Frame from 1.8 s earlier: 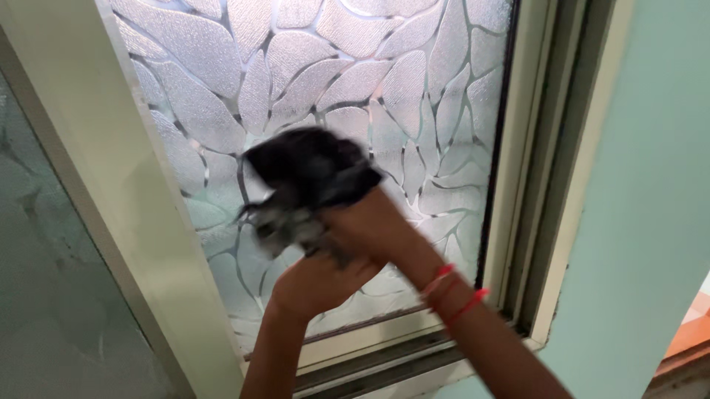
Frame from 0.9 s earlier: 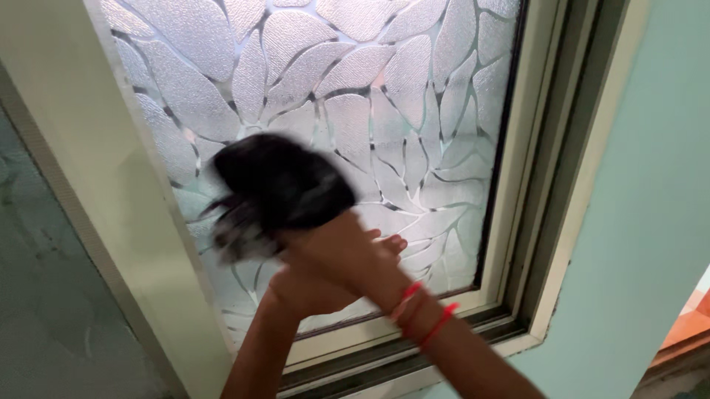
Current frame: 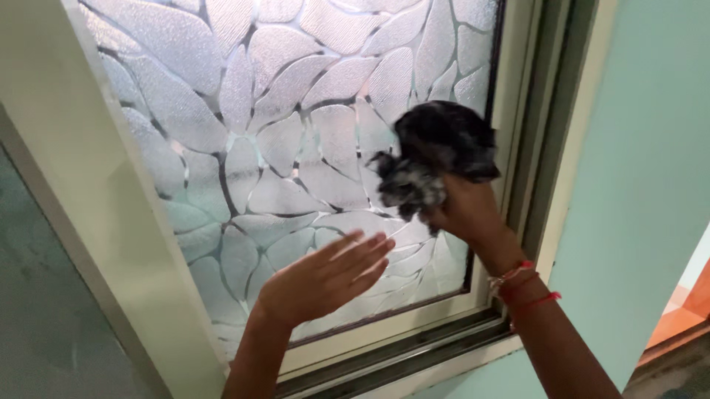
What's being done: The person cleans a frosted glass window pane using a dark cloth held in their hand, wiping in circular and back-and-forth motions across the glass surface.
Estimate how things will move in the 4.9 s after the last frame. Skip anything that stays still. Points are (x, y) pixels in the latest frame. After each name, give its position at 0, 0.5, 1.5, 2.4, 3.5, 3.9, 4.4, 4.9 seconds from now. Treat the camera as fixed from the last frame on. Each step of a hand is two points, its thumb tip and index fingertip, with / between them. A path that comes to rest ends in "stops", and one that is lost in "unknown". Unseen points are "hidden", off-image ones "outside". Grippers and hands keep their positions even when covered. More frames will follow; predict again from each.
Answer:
black and grey patterned cloth: (438, 155) (424, 200) (261, 333) (441, 202) (454, 68) (465, 96) (469, 201) (456, 269)
left hand: (361, 273)/(383, 250) (316, 232)/(311, 188) (295, 189)/(297, 139) (306, 185)/(301, 133) (296, 183)/(303, 139) stops
right hand: (419, 201)/(416, 153) (386, 233)/(391, 200) (257, 361)/(222, 344) (403, 231)/(417, 182) (436, 96)/(447, 44) (440, 129)/(461, 60) (454, 249)/(451, 189) (450, 311)/(434, 260)

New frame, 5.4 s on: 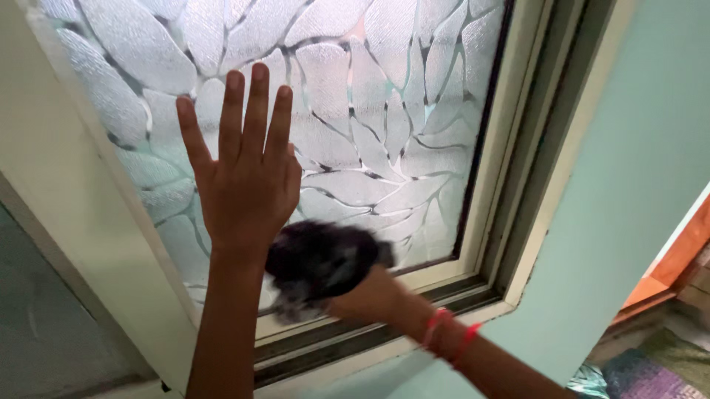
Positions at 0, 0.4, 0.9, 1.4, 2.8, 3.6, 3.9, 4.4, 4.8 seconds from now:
black and grey patterned cloth: (319, 264) (263, 283) (331, 289) (458, 229) (316, 69) (327, 103) (187, 167) (283, 167) (428, 174)
left hand: (280, 141)/(287, 86) (283, 142)/(292, 88) (284, 149)/(286, 96) (285, 142)/(289, 91) (342, 227)/(378, 196) (333, 249)/(382, 222) (351, 250)/(381, 221) (335, 260)/(361, 238) (334, 250)/(373, 222)
right hand: (303, 297)/(285, 271) (227, 327)/(228, 310) (321, 318)/(292, 303) (437, 266)/(449, 242) (270, 137)/(307, 11) (284, 167)/(317, 92) (159, 263)/(153, 184) (265, 225)/(232, 174) (428, 203)/(386, 184)

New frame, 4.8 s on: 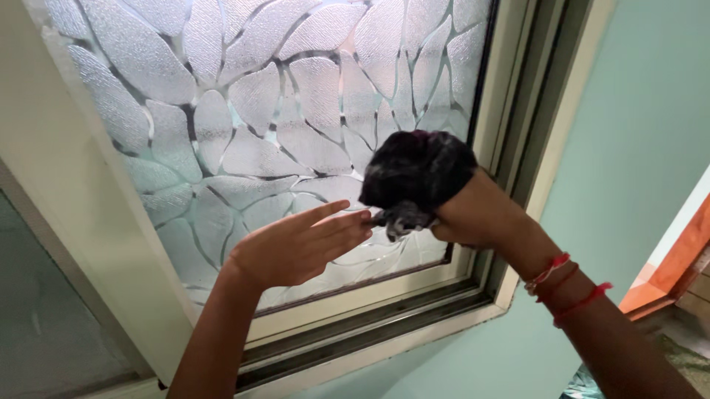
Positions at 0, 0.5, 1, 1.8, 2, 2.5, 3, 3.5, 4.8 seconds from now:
black and grey patterned cloth: (414, 177) (343, 167) (186, 140) (449, 28) (432, 22) (168, 94) (450, 90) (279, 103) (459, 86)
left hand: (326, 254)/(363, 226) (325, 256)/(359, 233) (339, 253)/(368, 224) (267, 204)/(253, 158) (261, 207)/(245, 161) (272, 211)/(248, 191) (267, 205)/(244, 158) (272, 212)/(247, 184) (294, 215)/(297, 172)
right hand: (415, 206)/(373, 188) (324, 192)/(294, 177) (157, 217)/(142, 159) (405, 55)/outside (377, 66)/outside (206, 175)/(194, 126) (410, 136)/(420, 94) (254, 177)/(250, 131) (450, 149)/(447, 113)

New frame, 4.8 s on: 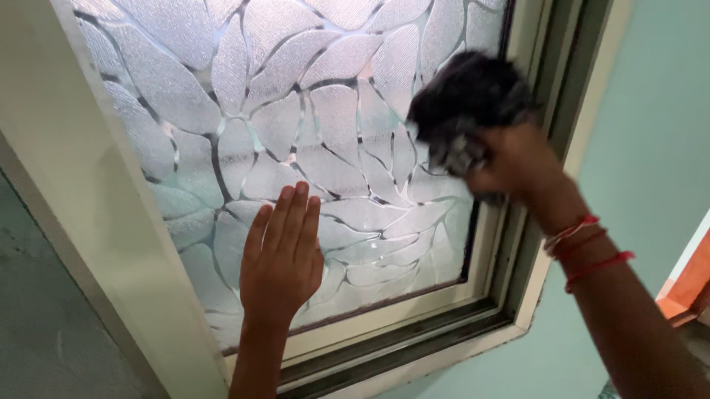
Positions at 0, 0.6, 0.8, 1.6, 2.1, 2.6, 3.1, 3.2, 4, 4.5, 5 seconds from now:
black and grey patterned cloth: (468, 111) (336, 208) (312, 249) (315, 220) (325, 220) (329, 214) (214, 137) (218, 137) (255, 256) (412, 133) (442, 206)
left hand: (309, 237)/(312, 196) (272, 239)/(248, 200) (276, 247)/(253, 204) (335, 251)/(296, 213) (339, 244)/(309, 215) (341, 189)/(336, 159) (285, 222)/(233, 204) (289, 234)/(236, 216) (291, 252)/(212, 236) (420, 123)/(400, 72) (448, 209)/(452, 160)
right hand: (460, 171)/(457, 136) (345, 245)/(333, 197) (320, 304)/(279, 260) (321, 257)/(290, 193) (365, 259)/(366, 218) (434, 201)/(406, 177) (422, 200)/(417, 158) (425, 200)/(421, 158) (450, 200)/(451, 162) (479, 198)/(495, 162) (495, 203)/(509, 172)

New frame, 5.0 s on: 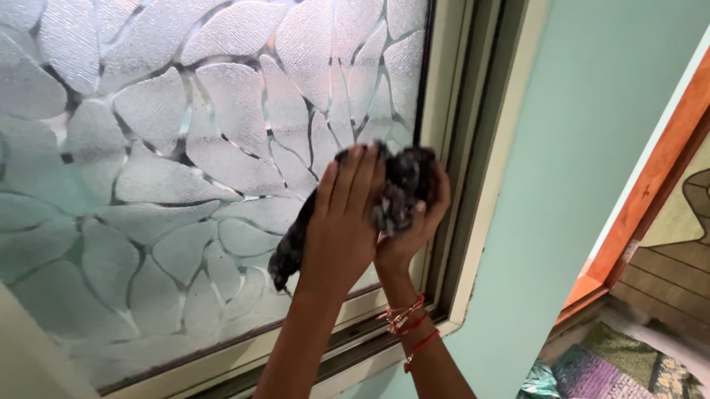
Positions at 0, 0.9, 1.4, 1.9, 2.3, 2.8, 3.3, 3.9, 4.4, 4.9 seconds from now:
black and grey patterned cloth: (366, 205) (151, 289) (345, 212) (389, 211) (388, 276) (296, 102) outside outside (35, 339) outside
left hand: (373, 208)/(373, 154) (182, 240)/(94, 206) (338, 205)/(330, 142) (389, 203)/(393, 149) (388, 265)/(403, 222) (284, 88)/(283, 13) outside (42, 281)/outside (84, 346)/outside outside
right hand: (421, 201)/(437, 165) (402, 192)/(407, 162) (422, 182)/(412, 158) (471, 187)/(455, 155) (467, 175)/(447, 144) (443, 173)/(415, 149) (380, 192)/(352, 160) (283, 211)/(268, 162) (284, 213)/(271, 164) (288, 210)/(275, 162)

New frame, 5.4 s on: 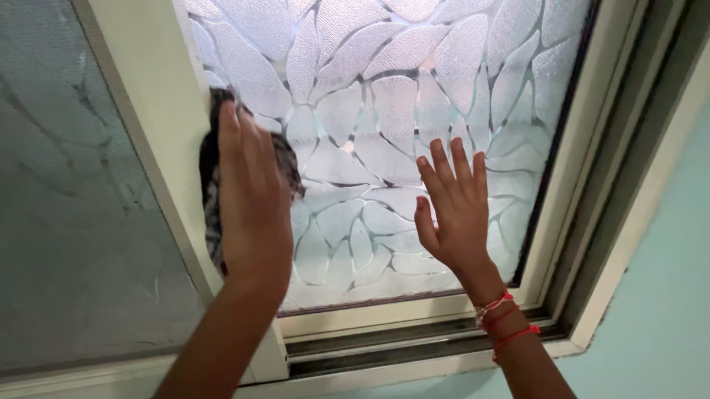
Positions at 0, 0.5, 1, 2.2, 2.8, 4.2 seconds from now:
black and grey patterned cloth: (244, 177) (286, 245) (303, 53) (320, 100) (348, 168) (330, 76)
left hand: (264, 193)/(250, 123) (301, 240)/(295, 211) (282, 33)/(286, 10) (321, 100)/(313, 32) (364, 154)/(369, 117) (335, 183)/(322, 147)
right hand: (422, 196)/(420, 157) (423, 197)/(424, 156) (424, 197)/(422, 159) (420, 204)/(419, 166) (431, 221)/(431, 196) (352, 116)/(352, 82)

